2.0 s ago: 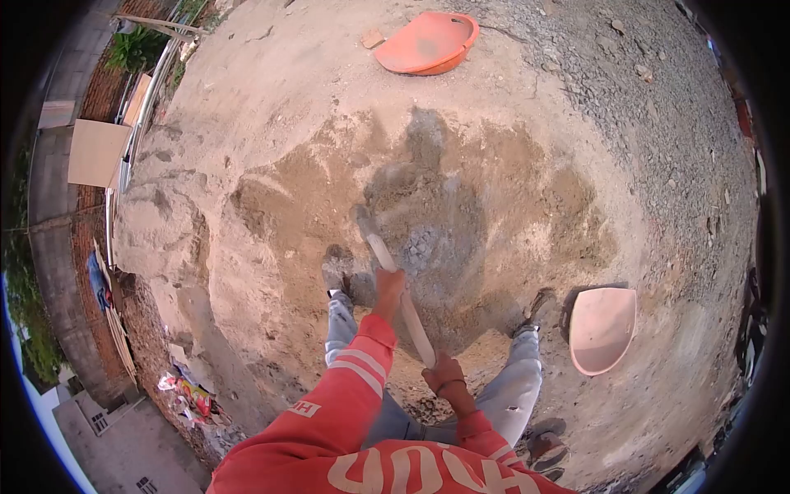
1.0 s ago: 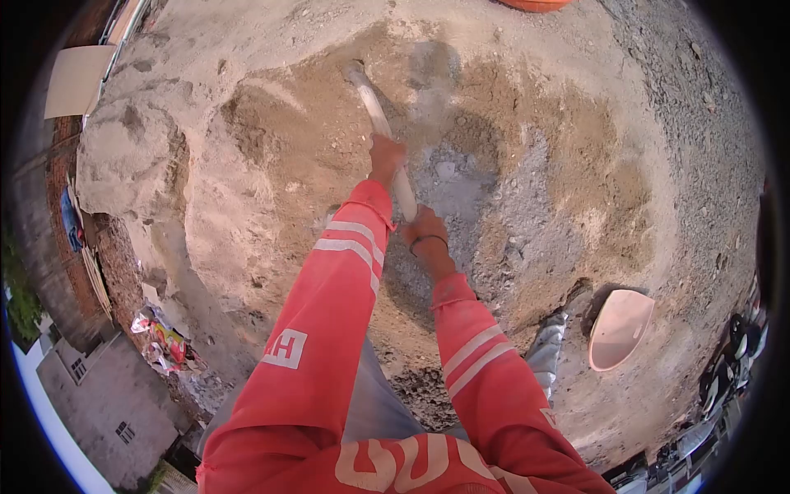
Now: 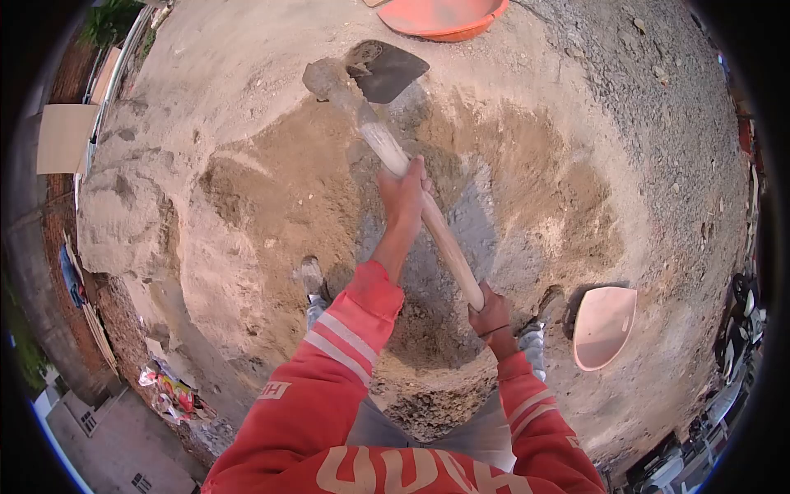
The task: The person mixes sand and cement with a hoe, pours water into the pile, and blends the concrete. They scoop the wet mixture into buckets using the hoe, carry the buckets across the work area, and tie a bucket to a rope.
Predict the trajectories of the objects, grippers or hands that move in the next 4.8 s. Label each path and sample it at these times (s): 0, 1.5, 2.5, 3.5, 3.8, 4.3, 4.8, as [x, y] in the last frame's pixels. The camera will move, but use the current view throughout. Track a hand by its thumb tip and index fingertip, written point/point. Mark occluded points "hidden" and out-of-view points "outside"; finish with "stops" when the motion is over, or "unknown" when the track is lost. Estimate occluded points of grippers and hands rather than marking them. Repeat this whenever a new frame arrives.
wooden-handled hoe: [407, 179] [386, 252] [422, 405] [478, 318] [492, 401] [707, 393] [612, 462]
left hand: [421, 157]/[412, 161] [398, 240]/[392, 242] [435, 395]/[431, 398] [483, 281]/[479, 283] [501, 359]/[491, 368] [718, 384]/[716, 369] [689, 379]/[688, 361]
right hand: [470, 304]/[477, 292] [459, 375]/[467, 363] [491, 484]/[496, 478] [479, 432]/[490, 422] [497, 478]/[505, 469] [625, 451]/[635, 439] [595, 475]/[588, 474]

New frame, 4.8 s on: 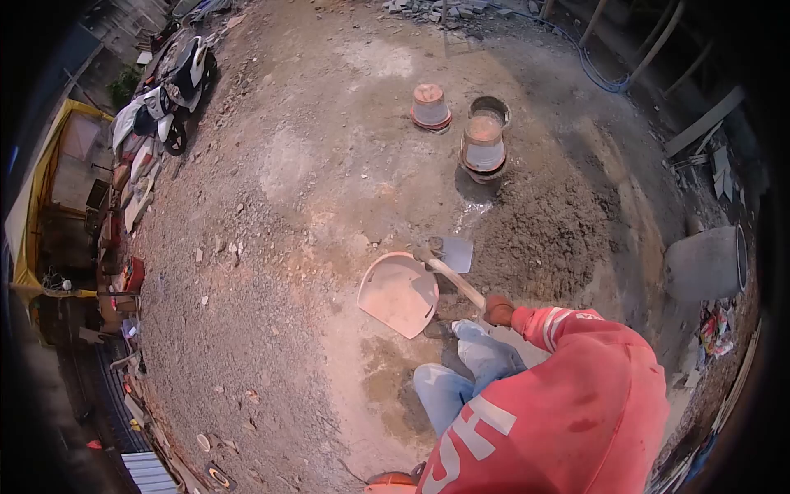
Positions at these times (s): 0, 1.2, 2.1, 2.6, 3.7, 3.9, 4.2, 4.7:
wooden-handled hoe: [454, 279] [555, 323] [551, 178] [550, 176] [549, 200] [598, 155] [592, 180] [583, 189]
orange bucket with wire handle: [483, 143] [483, 143] [478, 138] [435, 152] [463, 163] stops
left hand: [417, 454]/[415, 455] [470, 252]/[467, 249] [502, 135]/[502, 130] [436, 133]/[424, 127] [550, 188]/[550, 188] [611, 140]/[608, 139] [597, 181]/[595, 179] [573, 197]/[572, 199]
right hand: [484, 315]/[488, 311] [551, 347]/[549, 350] [558, 186]/[561, 188] [557, 177]/[559, 182] [561, 265]/[566, 260] [580, 216]/[586, 212] [567, 212]/[572, 215] [593, 181]/[593, 186]

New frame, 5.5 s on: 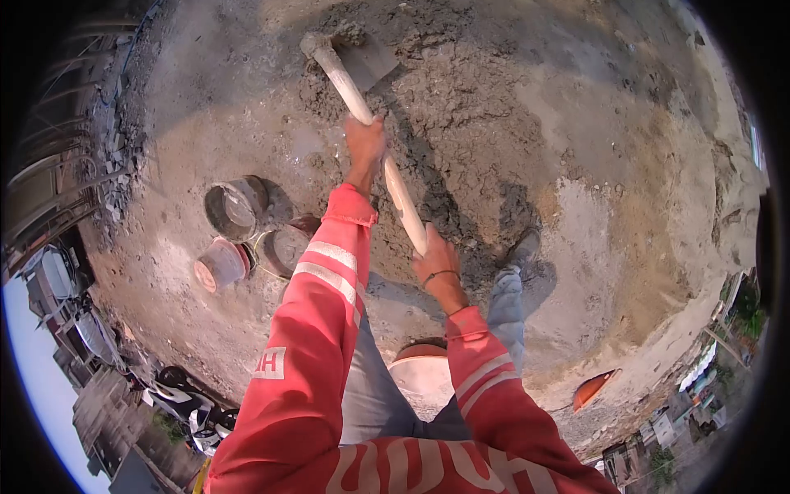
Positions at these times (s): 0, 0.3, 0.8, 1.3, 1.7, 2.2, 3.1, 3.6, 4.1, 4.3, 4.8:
wooden-handled hoe: [370, 133] [421, 209] [327, 211] [364, 133] [455, 190] [432, 191] [442, 161] [448, 142] stops
orange bucket with wire handle: [296, 312] [296, 312] [296, 312] [296, 312] [296, 312] [289, 310] [428, 415] [747, 263] hidden hidden hidden
left hand: [382, 120]/[374, 121] [429, 191]/[431, 196] [334, 216]/[329, 214] [381, 194]/[371, 180] [352, 342]/[344, 339] [307, 327]/[303, 320] [316, 458]/[310, 449] unknown
right hand: [415, 255]/[426, 227] [411, 302]/[430, 295] [356, 343]/[369, 329] [451, 303]/[460, 282] [491, 290]/[493, 286] [442, 297]/[442, 290] [553, 469]/[589, 397] [734, 340]/[732, 317] unknown

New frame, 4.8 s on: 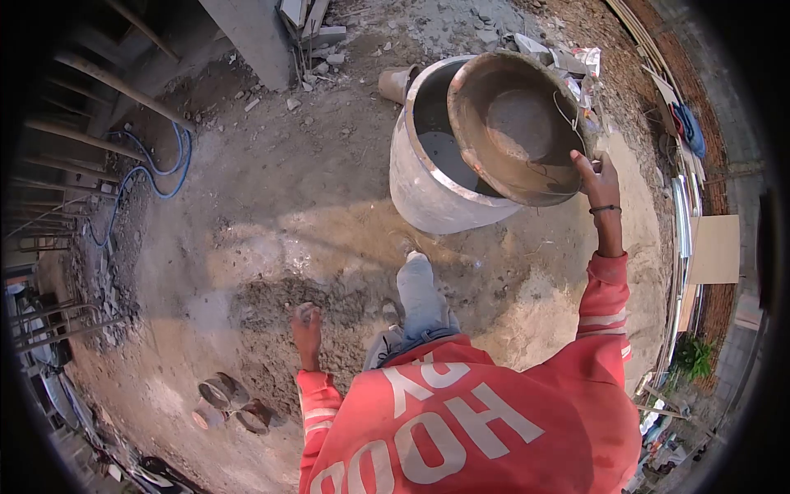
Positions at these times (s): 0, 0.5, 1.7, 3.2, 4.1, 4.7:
orange bucket with wire handle: [516, 128] [473, 145] [303, 273] [289, 407] [301, 409] [287, 446]
left hand: [316, 310]/[310, 304] [352, 378]/[353, 378] [422, 413]/[422, 412] [438, 442]/[441, 438] [426, 460]/[428, 456] outside
right hand: [573, 150]/[585, 156] [452, 159]/[465, 139] [309, 252]/[307, 235] [278, 403]/[282, 396] [277, 405]/[283, 398] [276, 442]/[283, 435]

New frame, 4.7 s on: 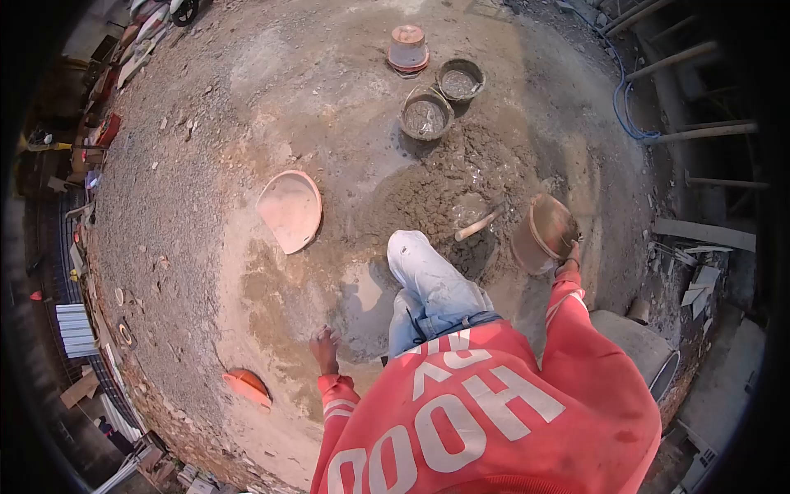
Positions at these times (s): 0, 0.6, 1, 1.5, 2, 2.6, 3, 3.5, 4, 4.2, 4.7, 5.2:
orange bucket with wire handle: [544, 235] [517, 241] [532, 213] [494, 131] [513, 107] [515, 96] stops
mortar bucket with yellow handle: [425, 120] [425, 120] [425, 120] [425, 120] [425, 116] [422, 106] [394, 69] [361, 63] stops
dark mortar bucket with pale handle: [459, 82] [459, 82] [459, 82] [459, 82] [459, 82] [462, 78] [464, 65] [463, 43] stops
cement-whitened orange bucket: [407, 47] [407, 47] [407, 47] [407, 47] [407, 47] [407, 47] [407, 47] [407, 47] [409, 49] [410, 55] [427, 94] [438, 84]
cement-stained red bucket: [409, 67] [409, 67] [409, 67] [409, 67] [409, 67] [409, 67] [409, 67] [409, 67] [420, 68] [423, 48] [414, 86] [429, 53]
left hand: [326, 329]/[325, 326] [290, 231]/[290, 235] [295, 92]/[295, 94] [423, 80]/[421, 69] [423, 85]/[427, 75] [430, 87]/[423, 85] [397, 49]/[391, 45] [360, 43]/[358, 44] [424, 30]/[417, 23] [423, 37]/[418, 34] [426, 70]/[423, 69] [434, 38]/[430, 37]
right hand: [575, 237]/[566, 240] [537, 198]/[551, 224] [545, 194]/[557, 218] [528, 111]/[527, 110] [523, 74]/[524, 78] [465, 82]/[463, 85] [476, 51]/[474, 54] [480, 25]/[480, 27] [433, 60]/[431, 66] [430, 68]/[427, 75] [431, 77]/[436, 85] [453, 82]/[460, 89]

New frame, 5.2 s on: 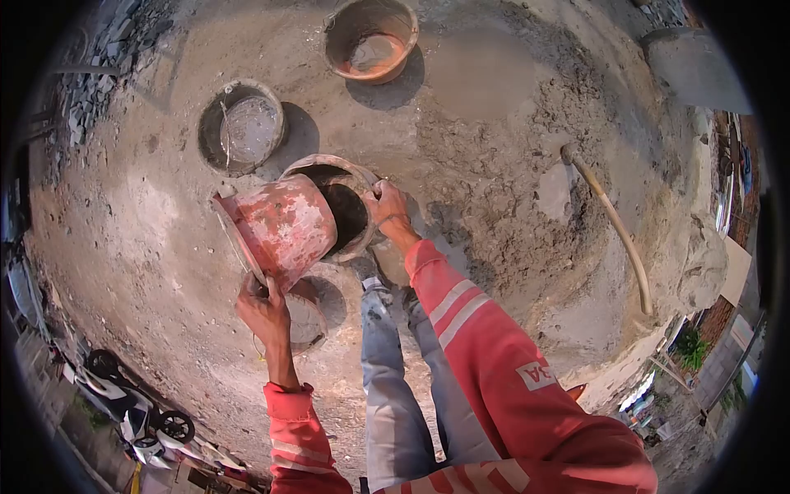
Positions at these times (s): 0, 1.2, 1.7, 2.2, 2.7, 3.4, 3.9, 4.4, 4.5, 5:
wooden-handled hoe: [614, 220] [566, 168] outside [557, 137] [543, 192] [592, 192] [584, 224] [564, 194] [541, 136] [479, 29]
cement-whitened orange bucket: [342, 204] [344, 168] stops
cement-stained red bucket: [279, 231] [286, 260] stops
left hand: [270, 275]/[264, 277] [550, 174]/[517, 161] [471, 12]/outside [594, 149]/[585, 151] [580, 172]/[580, 175] [643, 207]/[639, 203] [585, 208]/[585, 213] [610, 201]/[599, 193] [592, 136]/[577, 126] [514, 32]/[510, 34]
right hand: [364, 198]/[377, 180] [562, 289]/[570, 287] [470, 33]/[475, 30] [614, 217]/[618, 201] [620, 270]/[621, 252] [625, 314]/[631, 300] [639, 289]/[640, 286] [619, 318]/[625, 304] [604, 268]/[609, 252] [539, 82]/[541, 79]

